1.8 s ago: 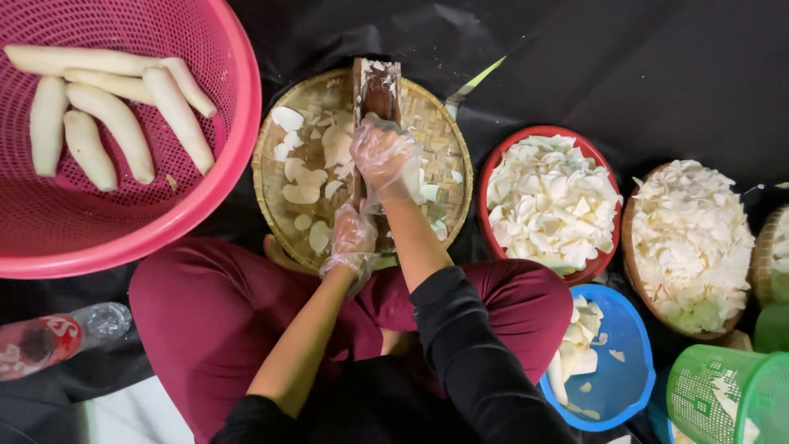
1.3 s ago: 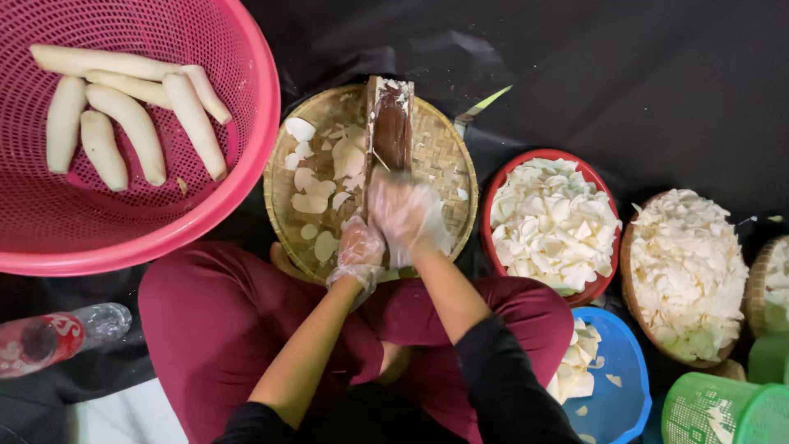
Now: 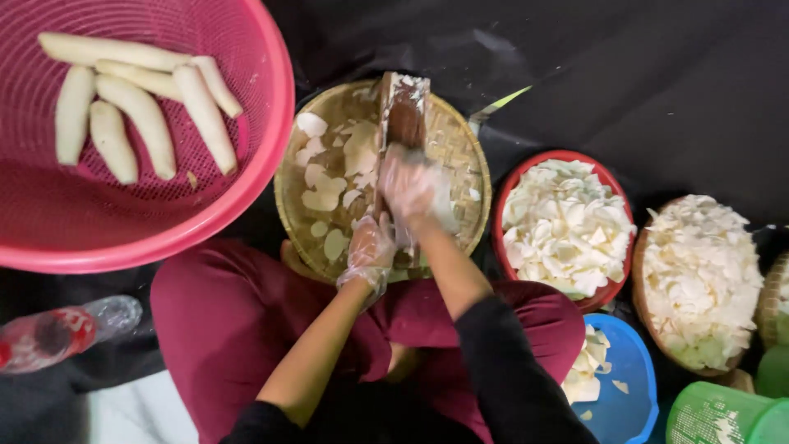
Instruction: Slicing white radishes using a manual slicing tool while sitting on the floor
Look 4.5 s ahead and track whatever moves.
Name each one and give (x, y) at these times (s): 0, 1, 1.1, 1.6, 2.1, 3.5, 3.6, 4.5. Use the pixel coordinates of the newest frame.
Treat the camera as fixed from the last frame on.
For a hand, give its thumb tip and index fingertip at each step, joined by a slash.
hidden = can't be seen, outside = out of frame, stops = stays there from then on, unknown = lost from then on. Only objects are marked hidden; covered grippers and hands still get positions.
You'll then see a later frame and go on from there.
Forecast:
right hand: (390, 161)/(392, 156) (393, 125)/(396, 136) (394, 150)/(398, 161) (392, 180)/(397, 192) (398, 155)/(396, 165) (399, 161)/(402, 175) (400, 157)/(403, 169) (399, 154)/(402, 161)

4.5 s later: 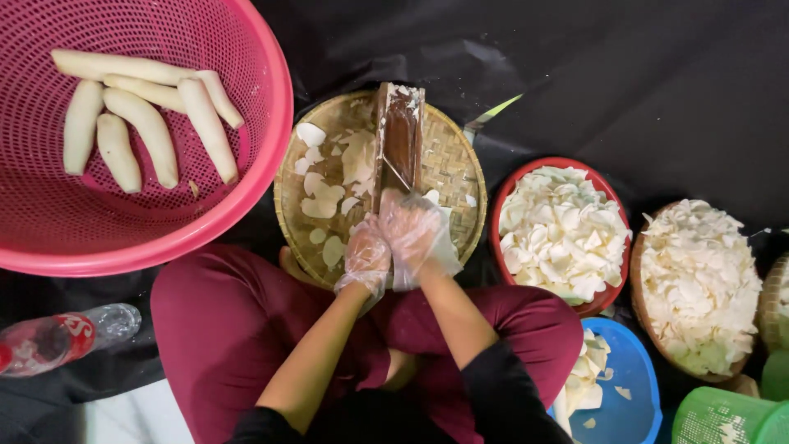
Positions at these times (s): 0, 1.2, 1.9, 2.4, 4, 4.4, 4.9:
left hand: (384, 228)/(378, 232) (370, 218)/(376, 229) (355, 231)/(353, 233) (373, 216)/(374, 231) stops
right hand: (393, 162)/(397, 169) (403, 161)/(407, 157) (388, 142)/(385, 160) (387, 189)/(387, 209) (442, 193)/(430, 204) (420, 190)/(414, 204) (422, 206)/(412, 210)

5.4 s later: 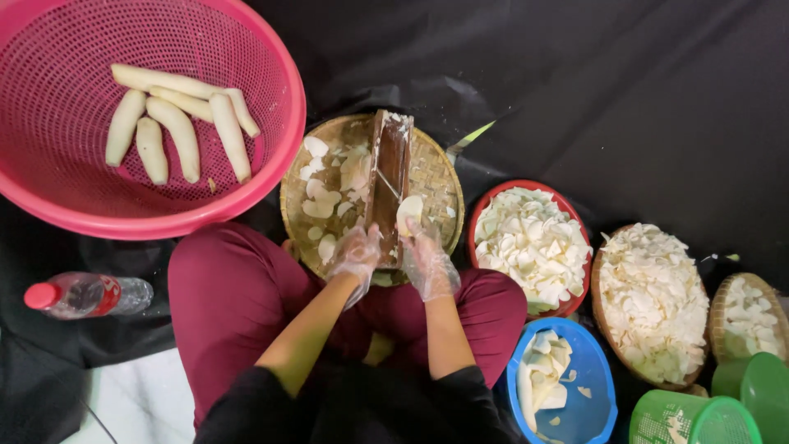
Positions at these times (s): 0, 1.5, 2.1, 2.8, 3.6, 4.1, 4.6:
left hand: (379, 229)/(369, 245) (383, 252)/(372, 260) (377, 228)/(369, 245) (373, 230)/(366, 233) (373, 226)/(364, 228) (370, 234)/(362, 239) (370, 219)/(362, 233)
right hand: (408, 215)/(411, 213) (392, 212)/(391, 202) (383, 175)/(386, 187) (375, 193)/(384, 206) (375, 188)/(380, 198) (378, 195)/(382, 206) (386, 160)/(386, 170)

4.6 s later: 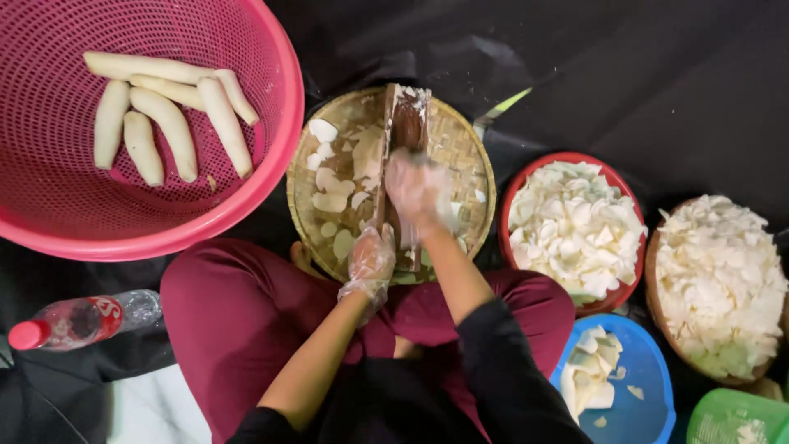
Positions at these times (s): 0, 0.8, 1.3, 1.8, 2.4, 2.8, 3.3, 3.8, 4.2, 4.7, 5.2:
peeled white radish piece: hidden hidden hidden hidden (402, 208) (401, 207) (404, 198) (419, 180) (413, 182) (408, 178) (405, 177)
right hand: (401, 152)/(402, 162) (411, 168)/(418, 168) (399, 167)/(405, 176) (390, 161)/(399, 175) (391, 226)/(406, 204) (399, 222)/(407, 195) (397, 210)/(409, 185) (417, 184)/(427, 189) (403, 177)/(413, 174) (389, 184)/(414, 184) (400, 177)/(409, 185)

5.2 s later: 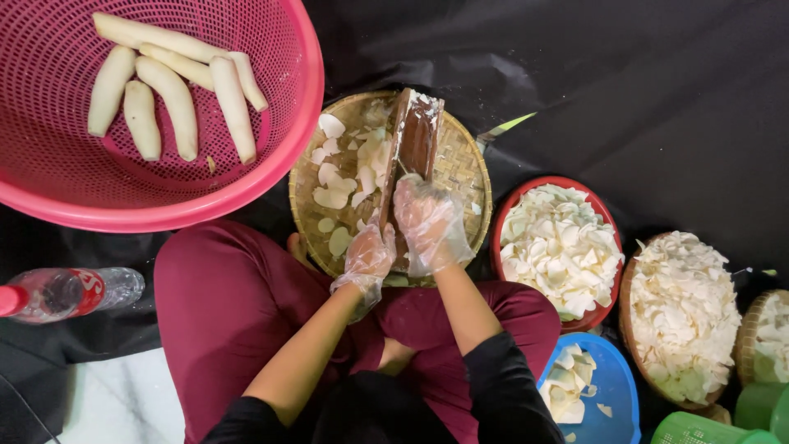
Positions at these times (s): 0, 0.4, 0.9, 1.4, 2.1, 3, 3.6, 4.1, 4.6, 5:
wooden mandoline slicer: (409, 180) (409, 177) (412, 183) (411, 186) (410, 180) (411, 187) (412, 182) (424, 186) stops
peeled white radish piece: (413, 185) hidden hidden hidden hidden hidden (409, 203) hidden hidden hidden
left hand: (393, 225)/(381, 223) (391, 226)/(377, 234) (392, 230)/(384, 229) (387, 229)/(383, 235) (387, 220)/(381, 229) (386, 226)/(381, 232) (391, 216)/(386, 228) (402, 229)/(392, 245) stops
right hand: (408, 185)/(415, 193) (407, 171)/(405, 183) (406, 187)/(402, 206) (405, 139)/(408, 147) (403, 163)/(404, 166) (396, 166)/(399, 178) (390, 204)/(411, 212) (405, 210)/(413, 218) (418, 162)/(421, 172) (409, 197)/(414, 207)

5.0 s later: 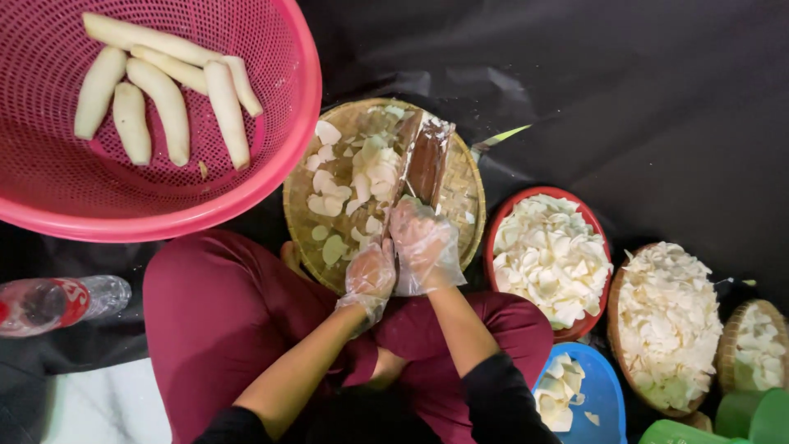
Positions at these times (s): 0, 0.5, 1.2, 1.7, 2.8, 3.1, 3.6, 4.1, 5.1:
left hand: (391, 238)/(382, 255) (387, 245)/(383, 249) (389, 246)/(378, 239) (375, 239)/(384, 229) (370, 240)/(379, 232) (377, 243)/(374, 231) (390, 242)/(381, 227) (392, 238)/(381, 242) (376, 241)/(376, 233)
right hand: (401, 207)/(406, 217) (403, 184)/(412, 203) (387, 226)/(395, 237) (411, 156)/(414, 166) (422, 154)/(406, 182) (387, 228)/(392, 241) (391, 231)/(397, 245) (388, 227)/(392, 237) (387, 224)/(392, 236)

